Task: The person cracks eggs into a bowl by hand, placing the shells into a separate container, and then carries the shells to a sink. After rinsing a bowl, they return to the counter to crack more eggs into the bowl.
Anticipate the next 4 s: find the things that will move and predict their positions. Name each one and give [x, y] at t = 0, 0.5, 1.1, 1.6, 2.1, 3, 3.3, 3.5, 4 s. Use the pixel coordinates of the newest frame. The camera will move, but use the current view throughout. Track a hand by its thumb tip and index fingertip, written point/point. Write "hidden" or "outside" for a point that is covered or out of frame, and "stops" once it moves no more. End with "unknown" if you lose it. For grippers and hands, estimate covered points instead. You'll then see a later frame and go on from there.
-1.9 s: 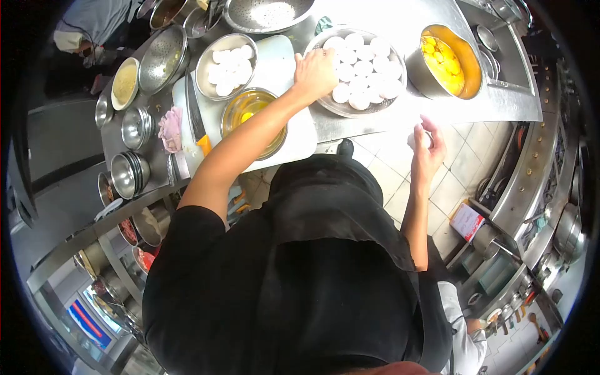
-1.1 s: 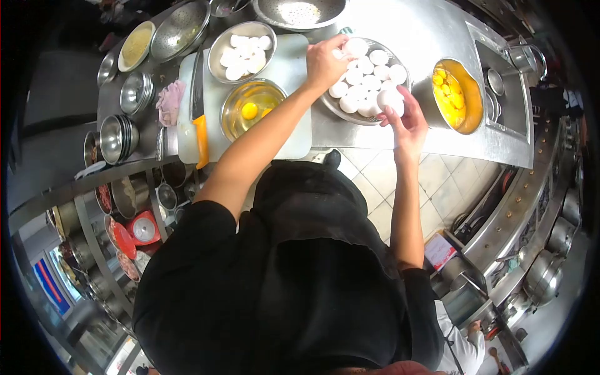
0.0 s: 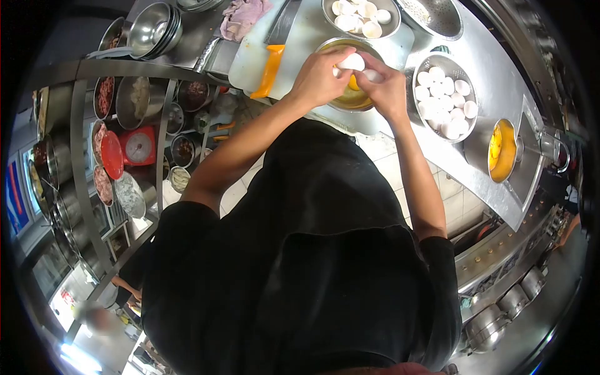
white egg: [372, 77] [385, 76] [395, 61] [403, 61] [374, 75] hidden hidden hidden [436, 192]
white egg: hidden hidden [337, 42] [350, 62] [354, 62] [393, 13] hidden hidden hidden
left hand: [349, 70]/[357, 48] [344, 57]/[363, 41] [337, 36]/[350, 28] [357, 76]/[359, 48] [348, 64]/[364, 48] [400, 23]/[411, 1] [442, 100]/[454, 92] [453, 137]/[468, 121] [459, 128]/[464, 112]
right hand: [357, 70]/[360, 54] [375, 69]/[373, 48] [394, 55]/[391, 45] [415, 62]/[404, 49] [360, 70]/[365, 52] [411, 27]/[423, 25] [404, 177]/[406, 185] [385, 204]/[383, 215] [441, 191]/[438, 184]

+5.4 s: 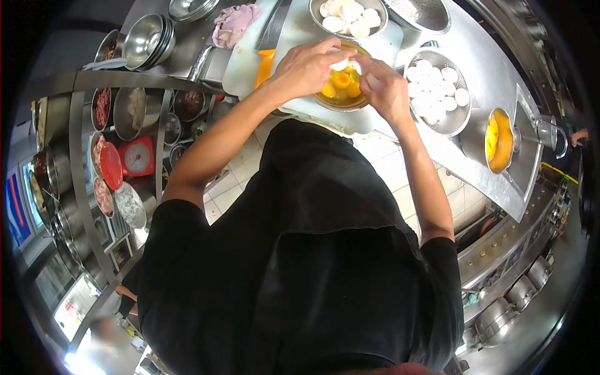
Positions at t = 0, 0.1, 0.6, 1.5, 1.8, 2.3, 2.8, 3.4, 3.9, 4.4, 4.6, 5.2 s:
white egg: [372, 82] [376, 69] [393, 54] [365, 70] [373, 73] hidden hidden hidden [397, 69] [365, 79] [367, 75] [380, 50]
white egg: [340, 63] [348, 50] hidden hidden hidden hidden hidden hidden hidden hidden hidden hidden
white egg: hidden hidden [325, 40] [344, 59] [333, 54] hidden hidden hidden hidden hidden hidden hidden
white eggshell half: hidden [365, 54] [411, 35] [411, 35] [411, 35] [411, 35] hidden hidden hidden hidden hidden hidden
white egg: hidden hidden hidden hidden hidden hidden hidden hidden [343, 67] [340, 68] [342, 64] [351, 34]
left hand: [327, 67]/[354, 50] [339, 51]/[365, 32] [318, 36]/[334, 25] [343, 64]/[351, 45] [330, 62]/[344, 42] [394, 32]/[410, 23] [421, 51]/[425, 50] [394, 12]/outside [349, 76]/[352, 52] [340, 75]/[349, 56] [343, 68]/[351, 48] [342, 42]/[358, 22]
right hand: [365, 74]/[360, 54] [363, 63]/[366, 43] [389, 37]/[387, 35] [348, 65]/[350, 50] [367, 67]/[363, 47] [459, 26]/[464, 10] [473, 112]/[476, 110] [461, 96]/[467, 89] [388, 80]/[394, 53] [354, 71]/[352, 59] [349, 72]/[350, 57] [363, 48]/[361, 26]

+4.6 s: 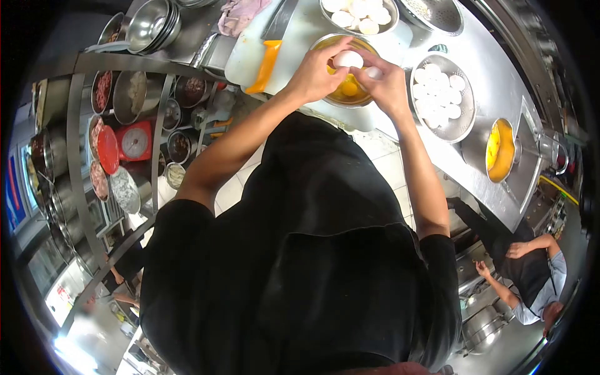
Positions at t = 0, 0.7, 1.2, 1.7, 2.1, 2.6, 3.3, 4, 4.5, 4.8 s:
white egg: [373, 73] [388, 49] [480, 133] [466, 184] [478, 145] [393, 54] [362, 77] [389, 43] [385, 37] [383, 56]
white egg: [349, 60] [361, 30] hidden hidden hidden hidden hidden hidden hidden hidden
white egg: hidden hidden hidden hidden [466, 73] [365, 46] [346, 64] [371, 27] hidden hidden
white egg: hidden hidden hidden hidden [453, 69] [339, 63] [334, 51] [330, 42] [332, 46] [355, 48]
left hand: [349, 64]/[359, 44] [351, 38]/[369, 19] [433, 71]/[451, 71] [449, 102]/[459, 94] [469, 63]/[462, 67] [365, 58]/[370, 34] [342, 69]/[343, 51] [344, 36]/[346, 13] [336, 55]/[336, 34] [358, 61]/[362, 38]
right hand: [355, 68]/[357, 53] [371, 46]/[372, 23] [490, 117]/[485, 115] [475, 170]/[471, 167] [483, 145]/[486, 133] [381, 60]/[397, 36] [351, 71]/[357, 53] [375, 36]/[376, 18] [380, 35]/[380, 20] [376, 60]/[386, 42]

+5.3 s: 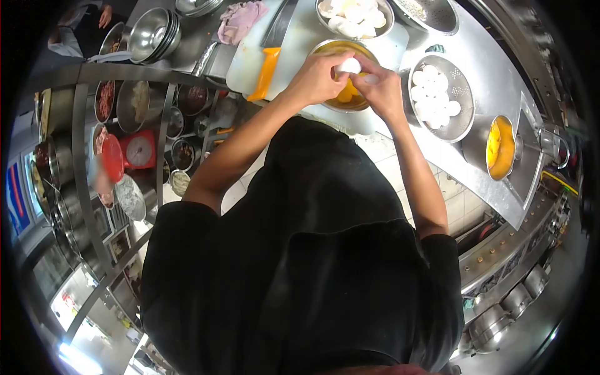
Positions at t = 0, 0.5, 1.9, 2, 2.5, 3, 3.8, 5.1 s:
white egg: [369, 80] [387, 81] [442, 117] [420, 103] [365, 88] [416, 117] [471, 161] [382, 85]
white egg: hidden hidden [439, 86] [410, 73] [335, 72] [357, 9] hidden hidden
left hand: [344, 72]/[354, 52] [332, 64]/[346, 47] [433, 94]/[450, 83] [402, 78]/[418, 62] [326, 75]/[342, 56] [354, 16]/outside [429, 87]/[442, 85] [333, 71]/[342, 52]
right hand: [353, 74]/[356, 55] [375, 74]/[373, 51] [445, 95]/[444, 80] [414, 83]/[416, 65] [352, 77]/[349, 56] [370, 27]/[375, 8] [480, 145]/[484, 137] [366, 78]/[367, 56]

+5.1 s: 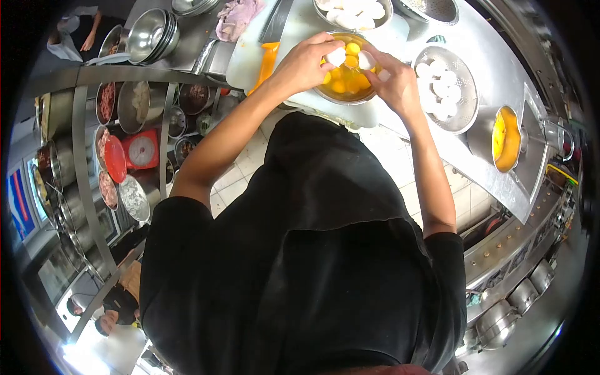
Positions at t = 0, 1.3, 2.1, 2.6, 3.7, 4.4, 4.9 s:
white egg: [383, 76] [484, 145] [425, 71] [368, 73] hidden [476, 128] [401, 51]
white egg: hidden [442, 69] [392, 60] [346, 61] hidden hidden hidden
white egg: hidden hidden hidden hidden hidden [449, 65] [365, 42]
left hand: [333, 63]/[341, 43] [429, 77]/[441, 75] [392, 68]/[400, 48] [337, 63]/[351, 46] [403, 24]/[422, 21] [455, 70]/[453, 65] [360, 53]/[369, 30]
right hand: [367, 69]/[367, 47] [492, 127]/[494, 121] [416, 73]/[426, 58] [353, 68]/[355, 52] [434, 28]/[440, 14] [482, 123]/[484, 113] [390, 58]/[404, 31]

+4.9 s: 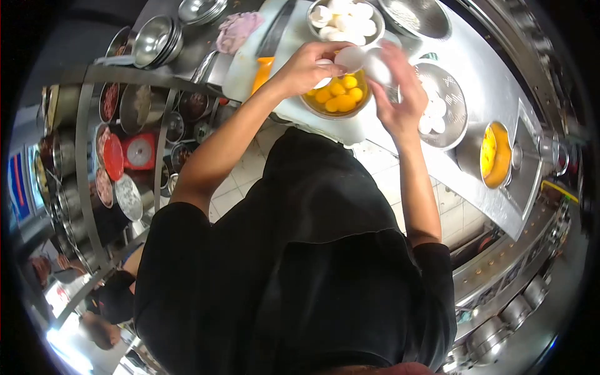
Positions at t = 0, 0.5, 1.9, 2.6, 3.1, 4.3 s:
white egg: [379, 67] [356, 83] [400, 44] [360, 88] [351, 88] [373, 91]
white egg: [350, 59] [329, 72] hidden hidden hidden hidden
white egg: [322, 73] [309, 74] [323, 45] [336, 75] [332, 75] hidden
left hand: [344, 69]/[355, 48] [320, 81]/[334, 57] [324, 53]/[330, 35] [335, 81]/[343, 62] [330, 81]/[339, 61] [349, 56]/[368, 64]
right hand: [370, 74]/[381, 48] [337, 81]/[340, 62] [393, 29]/[392, 24] [356, 77]/[353, 66] [338, 84]/[340, 63] [398, 82]/[401, 70]

